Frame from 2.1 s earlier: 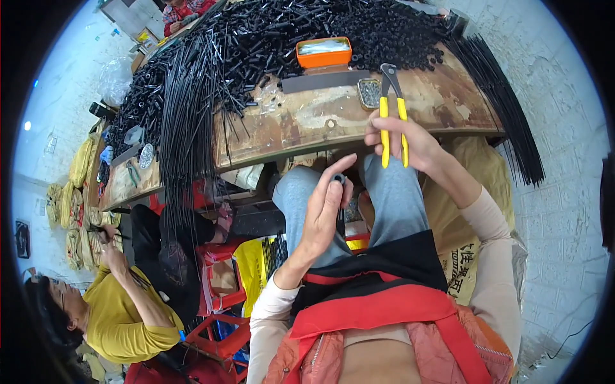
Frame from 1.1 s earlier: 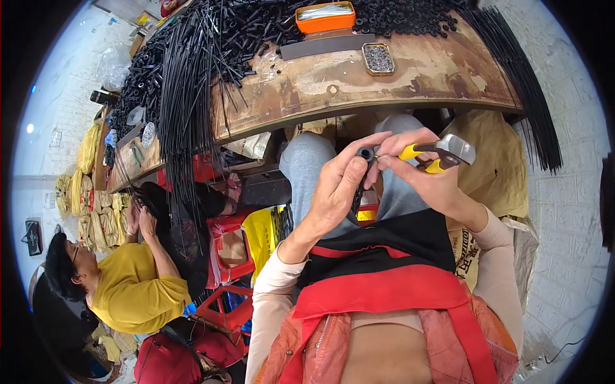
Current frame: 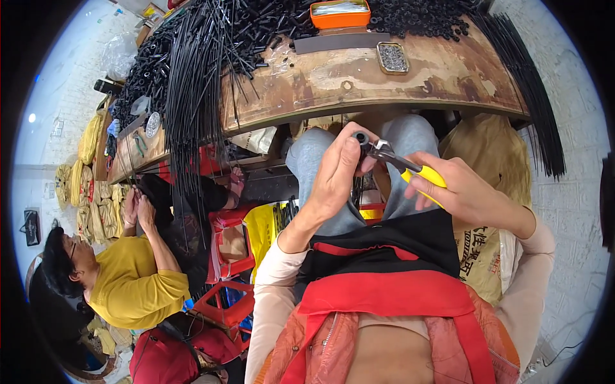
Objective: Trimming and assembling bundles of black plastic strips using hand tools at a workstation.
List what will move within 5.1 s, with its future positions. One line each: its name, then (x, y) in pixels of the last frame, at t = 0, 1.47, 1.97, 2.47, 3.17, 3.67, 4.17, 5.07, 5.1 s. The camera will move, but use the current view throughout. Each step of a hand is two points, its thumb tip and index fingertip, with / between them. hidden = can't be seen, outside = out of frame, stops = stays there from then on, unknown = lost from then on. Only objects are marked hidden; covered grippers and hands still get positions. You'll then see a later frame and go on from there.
yellow-handled pliers: (404, 166) (456, 67) (468, 75) stops
bundle of thin black ribs: hidden hidden hidden (541, 29) outside outside outside (336, 30) (337, 31)
right hand: (414, 181)/(404, 168) (458, 80)/(465, 75) (538, 83)/(538, 81) (545, 44)/(553, 54) outside (424, 41)/(417, 55) (515, 73)/(517, 73) outside outside

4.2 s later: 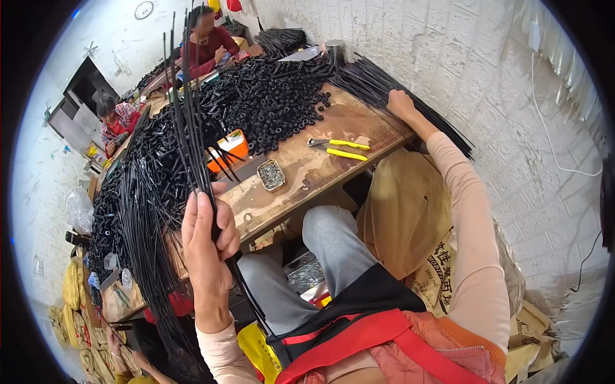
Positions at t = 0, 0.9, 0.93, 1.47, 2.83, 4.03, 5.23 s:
bundle of thin black ribs: (203, 178) (205, 203) (205, 204) (217, 217) (220, 237) (223, 217) (221, 202)
left hand: (199, 197)/(219, 188) (208, 231)/(227, 216) (206, 232)/(225, 217) (202, 237)/(220, 236) (200, 221)/(222, 206) (205, 224)/(234, 207) (229, 232)/(226, 217)
right hand: (391, 102)/(393, 101) (161, 106)/(169, 106) (160, 112)/(165, 114) (173, 132)/(172, 146) (161, 151)/(159, 167) (196, 205)/(192, 204) (243, 199)/(244, 203)

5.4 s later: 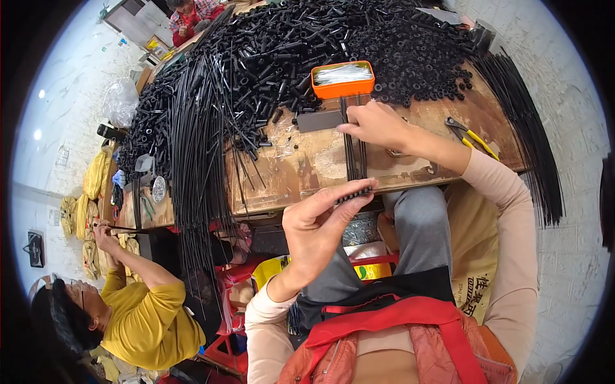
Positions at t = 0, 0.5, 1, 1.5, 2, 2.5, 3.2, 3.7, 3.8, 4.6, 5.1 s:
bundle of thin black ribs: (356, 158) (342, 159) (343, 153) (347, 176) (349, 184) (347, 185) (348, 185) (347, 184) (345, 184) (352, 146) (354, 161)
thin silver wire: hidden hidden (347, 67) (348, 79) (347, 100) (347, 143) (357, 152) (365, 149) (359, 149) (347, 184) (365, 223)
left hand: (356, 202)/(362, 183) (356, 206)/(364, 187) (369, 211)/(373, 178) (352, 165)/(354, 142) (344, 157)/(347, 138) (336, 155)/(344, 140) (346, 162)/(350, 141) (346, 163)/(352, 140) (342, 164)/(347, 141) (364, 203)/(370, 168) (354, 191)/(376, 161)
right hand: (346, 129)/(360, 125) (349, 99)/(360, 110) (347, 70)/(346, 69) (394, 151)/(367, 139) (398, 164)/(358, 146) (395, 156)/(356, 143) (392, 158)/(373, 146) (416, 151)/(393, 135) (407, 151)/(385, 137) (362, 85)/(361, 81) (351, 72)/(351, 69)

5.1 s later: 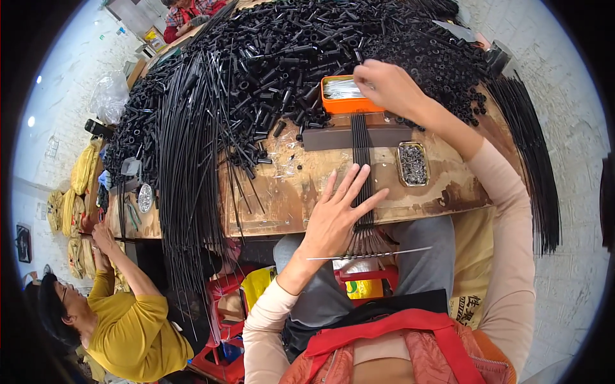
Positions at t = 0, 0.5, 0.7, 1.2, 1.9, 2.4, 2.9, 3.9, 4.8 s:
bundle of thin black ribs: (362, 187) (363, 187) (363, 187) (362, 187) (361, 183) (361, 184) (360, 183) (363, 234) (363, 242)
thin silver wire: (370, 254) (363, 251) (363, 251) (363, 250) (369, 237) (381, 226) (383, 230) (359, 346) (349, 361)
thin silver wire: (354, 84) (369, 115) (368, 114) (367, 114) (360, 113) (365, 111) (362, 113) (358, 125) (357, 128)
left hand: (359, 219)/(387, 189) (371, 225)/(382, 191) unknown
right hand: (366, 86)/(365, 83) (389, 128)/(377, 115) (388, 127)/(376, 114) (387, 126)/(376, 115) (371, 117)/(367, 110) (384, 111)/(381, 107) (384, 114)/(378, 108) (383, 123)/(369, 116) (379, 127)/(366, 120)

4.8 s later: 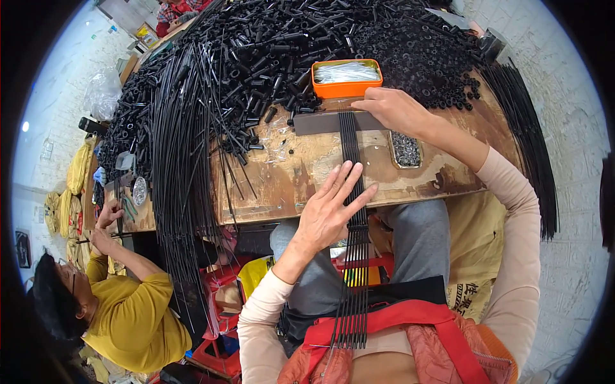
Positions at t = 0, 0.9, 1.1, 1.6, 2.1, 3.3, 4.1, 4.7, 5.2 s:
bundle of thin black ribs: (357, 226) (359, 217) (359, 188) (408, 207) (442, 216) (375, 240) (378, 238) (375, 244) (377, 254)
thin silver wire: (346, 348) (368, 298) hidden hidden hidden (369, 234) (375, 229) hidden hidden
thin silver wire: (348, 112) (350, 115) (350, 116) hidden hidden (369, 228) (376, 222) hidden hidden
black plastic flanged tube: hidden hidden hidden hidden hidden hidden hidden (371, 181) (276, 156)
left hand: (338, 215)/(376, 185) (336, 177)/(346, 140) (358, 151)/(363, 137) (394, 225)/(394, 234) (420, 259)/(417, 266) (259, 109)/(260, 108) (244, 122)/(240, 107) (381, 189)/(379, 178) (291, 155)/(280, 152)
right hand: (370, 111)/(357, 105) (377, 236)/(346, 201) (361, 241)/(346, 227) (545, 37)/outside (477, 34)/(431, 82) (364, 248)/(368, 245) (366, 245)/(370, 242) (395, 238)/(364, 247) (381, 256)/(364, 260)

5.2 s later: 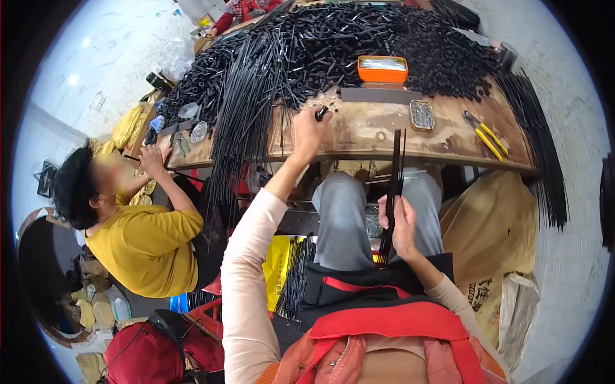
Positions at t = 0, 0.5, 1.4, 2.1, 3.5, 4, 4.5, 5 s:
bundle of thin black ribs: (393, 197) (393, 190) (389, 264) (382, 239) stops
thin silver wire: hidden (392, 177) hidden (380, 187) stops
thin silver wire: hidden (394, 172) hidden (380, 182) stops
black plastic flanged tube: (321, 113) (343, 131) (422, 206) (324, 186) (326, 191) (329, 193) (329, 193) (327, 203)
small black plastic hub: hidden hidden (446, 189) (344, 176) (349, 180) (354, 182) stops
left hand: (332, 113)/(325, 112) (324, 89)/(317, 84) (454, 218)/(455, 207) (337, 175)/(343, 174) (346, 185)/(351, 178) (349, 188)/(356, 178) (351, 187)/(357, 177) (354, 195)/(356, 181)
right hand: (396, 198)/(381, 202) (396, 193)/(382, 200) (388, 209)/(379, 206) (373, 219)/(369, 217) (371, 221)/(368, 220) unknown

